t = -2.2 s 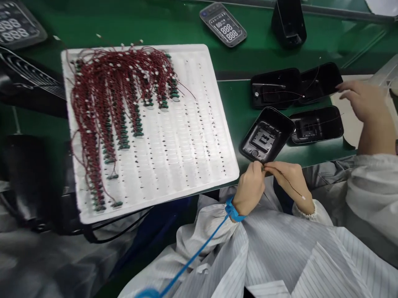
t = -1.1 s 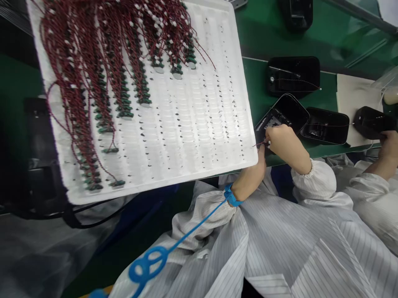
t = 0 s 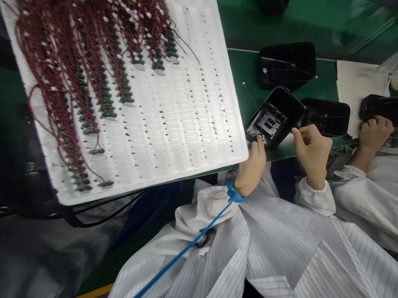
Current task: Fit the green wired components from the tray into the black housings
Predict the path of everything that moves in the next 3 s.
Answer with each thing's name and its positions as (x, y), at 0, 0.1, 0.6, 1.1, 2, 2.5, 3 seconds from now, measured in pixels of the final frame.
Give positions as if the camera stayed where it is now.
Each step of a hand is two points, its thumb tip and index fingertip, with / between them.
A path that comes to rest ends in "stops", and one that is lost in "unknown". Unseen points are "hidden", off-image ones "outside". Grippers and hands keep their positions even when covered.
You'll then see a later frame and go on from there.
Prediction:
black plastic housing: (275, 118) (275, 117) (274, 116) (274, 113) (283, 114) (290, 110) (284, 104)
black plastic housing: (325, 118) (325, 118) (325, 118) (325, 118) (334, 79) (337, 77) (337, 77)
green component with red wire: (259, 137) (259, 134) (266, 128) (267, 124) (271, 120) (275, 106) (275, 106)
left hand: (257, 152)/(258, 135) (258, 152)/(257, 135) (256, 151)/(255, 138) (265, 151)/(255, 136) (262, 144)/(260, 126) (262, 137)/(264, 122) (269, 144)/(286, 123)
right hand: (291, 129)/(295, 138) (296, 130)/(298, 140) (293, 130)/(290, 142) (290, 133)/(286, 141) (312, 107)/(317, 93) (305, 117)/(305, 103) (300, 116)/(299, 108)

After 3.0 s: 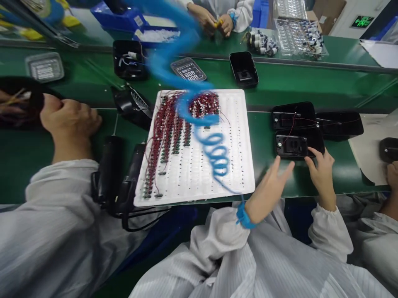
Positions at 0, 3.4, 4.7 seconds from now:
green component with red wire: hidden (308, 208) (254, 200)
left hand: (277, 180)/(291, 163) (325, 214)/(330, 217) (264, 218)/(255, 198)
right hand: (308, 157)/(308, 149) (291, 206)/(283, 212) unknown

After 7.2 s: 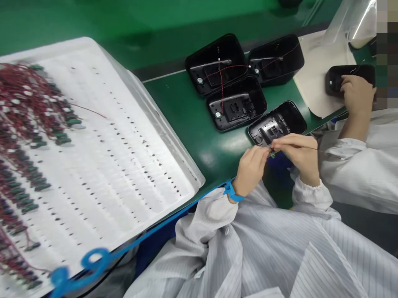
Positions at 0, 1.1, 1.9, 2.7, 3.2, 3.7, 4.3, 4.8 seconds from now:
green component with red wire: (272, 151) (285, 167) (274, 148) (264, 141) (258, 138) (258, 142) (260, 140) (268, 135)
left hand: (267, 154)/(272, 150) (281, 165)/(267, 175) (266, 164)/(266, 161) (255, 162)/(260, 156) (254, 159)/(259, 151) (266, 154)/(259, 138) (266, 152)/(259, 141) (269, 147)/(265, 134)
right hand: (275, 143)/(273, 142) (277, 163)/(270, 160) (268, 151)/(265, 147) (266, 139)/(263, 139) (259, 137)/(261, 143) (274, 133)/(272, 129) (289, 137)/(286, 139) (287, 140)/(287, 141)

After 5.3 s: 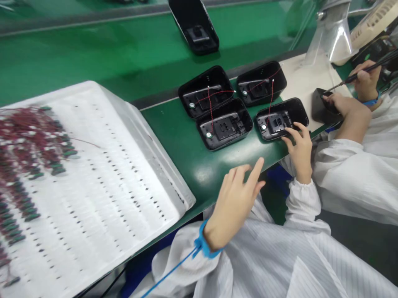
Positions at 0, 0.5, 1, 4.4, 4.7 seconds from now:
black plastic housing: (194, 26) (194, 26) (177, 19) (239, 165) (239, 163)
left hand: (257, 182)/(262, 158) (72, 218)/(69, 195) (90, 215)/(79, 205) unknown
right hand: (285, 136)/(283, 131) (269, 107)/(261, 105) (194, 39)/(195, 40) (235, 187)/(232, 179) (203, 249)/(198, 232)

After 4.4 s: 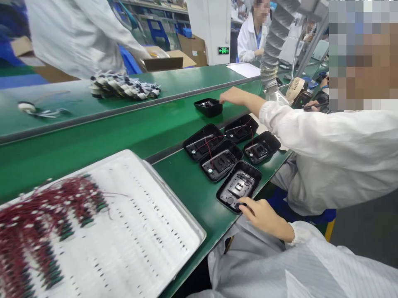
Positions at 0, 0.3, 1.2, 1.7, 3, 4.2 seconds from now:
green component with red wire: hidden (219, 269) (233, 215) (236, 207) (233, 200) (232, 199)
right hand: (240, 207)/(236, 203) (226, 265)/(216, 258) (237, 216)/(237, 220) (237, 205)/(233, 209) (234, 196)/(232, 203) (250, 199)/(249, 194)

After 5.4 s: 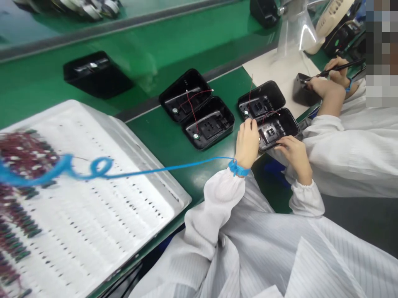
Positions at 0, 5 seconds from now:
black plastic housing: (275, 129) (263, 107)
black plastic housing: (98, 74) (228, 147)
right hand: (274, 145)/(275, 144) (213, 181)/(221, 178)

